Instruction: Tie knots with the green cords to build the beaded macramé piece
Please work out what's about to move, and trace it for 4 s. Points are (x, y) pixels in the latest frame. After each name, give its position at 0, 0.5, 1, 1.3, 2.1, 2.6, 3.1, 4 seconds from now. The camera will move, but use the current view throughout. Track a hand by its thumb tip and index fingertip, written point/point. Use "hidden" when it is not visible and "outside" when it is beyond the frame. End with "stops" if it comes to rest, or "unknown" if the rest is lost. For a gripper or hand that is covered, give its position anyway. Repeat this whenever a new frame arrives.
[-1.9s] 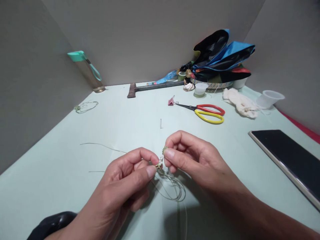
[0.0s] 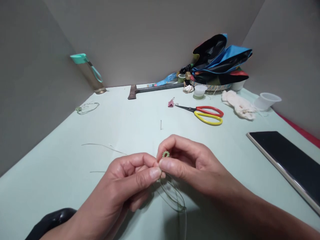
green cord beaded macramé piece: (162, 170) (162, 167) (161, 168) (160, 165) (157, 166) (158, 169) (160, 167) (159, 160)
left hand: (169, 162)/(160, 183) (163, 160)/(163, 173) (161, 162)/(158, 183) (163, 158)/(158, 172) (159, 157)/(155, 174) (162, 161)/(155, 179) (163, 161)/(160, 173) (167, 157)/(158, 168)
right hand: (144, 164)/(160, 162) (151, 159)/(164, 162) (154, 159)/(166, 163) (152, 158)/(164, 159) (152, 169)/(160, 168) (152, 169)/(160, 167) (148, 166)/(161, 166) (147, 162)/(162, 159)

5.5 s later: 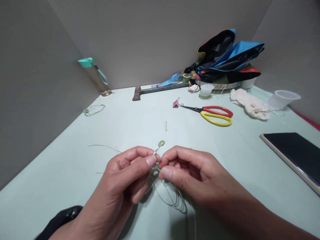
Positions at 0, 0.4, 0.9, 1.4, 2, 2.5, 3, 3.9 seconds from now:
green cord beaded macramé piece: (157, 160) (157, 160) (157, 160) (157, 160) (157, 160) (157, 160) (158, 161) (164, 167)
left hand: (167, 155)/(156, 165) (169, 154)/(160, 164) (170, 153)/(159, 163) (169, 154)/(158, 162) (168, 153)/(157, 163) (169, 156)/(156, 166) (170, 157)/(156, 170) (171, 160)/(161, 181)
right hand: (154, 172)/(159, 177) (156, 176)/(165, 177) (158, 182)/(162, 177) (143, 188)/(165, 183) (154, 185)/(159, 175) (163, 168)/(163, 178) (169, 178)/(170, 186) (152, 165)/(169, 166)

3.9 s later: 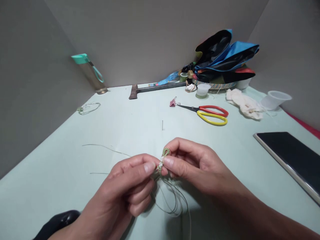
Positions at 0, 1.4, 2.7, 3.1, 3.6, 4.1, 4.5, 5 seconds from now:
green cord beaded macramé piece: (161, 167) (156, 162) (156, 162) (156, 162) (157, 166) (163, 166) (163, 167) (156, 161)
left hand: (168, 160)/(157, 182) (171, 161)/(156, 171) (176, 166)/(157, 170) (175, 164)/(155, 174) (174, 167)/(152, 180) (168, 162)/(163, 175) (169, 159)/(164, 176) (166, 157)/(160, 166)
right hand: (148, 166)/(165, 166) (145, 185)/(159, 180) (153, 183)/(159, 178) (152, 180)/(160, 176) (158, 174)/(163, 182) (149, 160)/(165, 164) (151, 159)/(166, 165) (149, 167)/(164, 175)

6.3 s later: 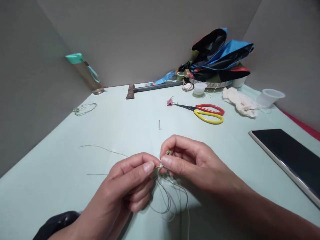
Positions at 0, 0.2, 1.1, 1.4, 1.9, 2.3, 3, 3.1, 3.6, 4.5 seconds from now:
left hand: (163, 159)/(156, 180) (165, 162)/(161, 179) (157, 163)/(156, 185) (157, 160)/(159, 181) (162, 166)/(156, 184) (168, 160)/(158, 185) (169, 167)/(154, 195) (164, 163)/(153, 188) (162, 168)/(165, 184) (159, 160)/(155, 176)
right hand: (145, 163)/(162, 162) (147, 167)/(163, 166) (143, 167)/(158, 167) (146, 162)/(161, 168) (146, 165)/(161, 169) (147, 162)/(161, 168) (151, 163)/(166, 171) (148, 164)/(167, 170) (145, 165)/(165, 169) (144, 180)/(158, 161)

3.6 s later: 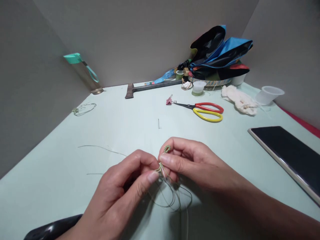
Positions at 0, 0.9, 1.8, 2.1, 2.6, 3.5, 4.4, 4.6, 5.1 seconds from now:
green cord beaded macramé piece: (161, 167) (154, 164) (154, 166) (161, 173) (163, 178) (162, 174) (161, 171) (161, 172) (153, 163)
left hand: (161, 166)/(164, 182) (157, 158)/(154, 175) (160, 165)/(151, 183) (164, 167)/(159, 186) (167, 172)/(163, 195) (161, 171)/(157, 194) (158, 165)/(158, 180) (161, 167)/(160, 184) (159, 157)/(155, 174)
right hand: (143, 164)/(163, 168) (142, 178)/(157, 160) (153, 175)/(158, 177) (145, 166)/(166, 168) (159, 167)/(165, 162) (159, 163)/(158, 156) (158, 155)/(163, 146) (158, 156)/(163, 147) (149, 168)/(157, 168)

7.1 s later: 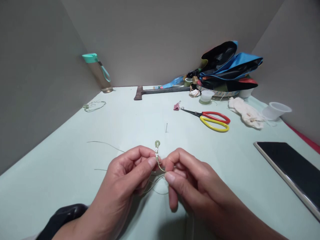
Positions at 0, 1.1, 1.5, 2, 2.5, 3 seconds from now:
green cord beaded macramé piece: (157, 157) (154, 154) (153, 155) (161, 160) (158, 159) (160, 163)
left hand: (162, 153)/(157, 169) (162, 150)/(157, 160) (161, 150)/(152, 163) (168, 154)/(156, 168) (164, 155)/(157, 165) (167, 156)/(158, 172)
right hand: (162, 176)/(167, 181) (164, 175)/(175, 192) (166, 178)/(175, 194) (173, 166)/(181, 183) (158, 195)/(168, 201) (158, 184)/(173, 191)

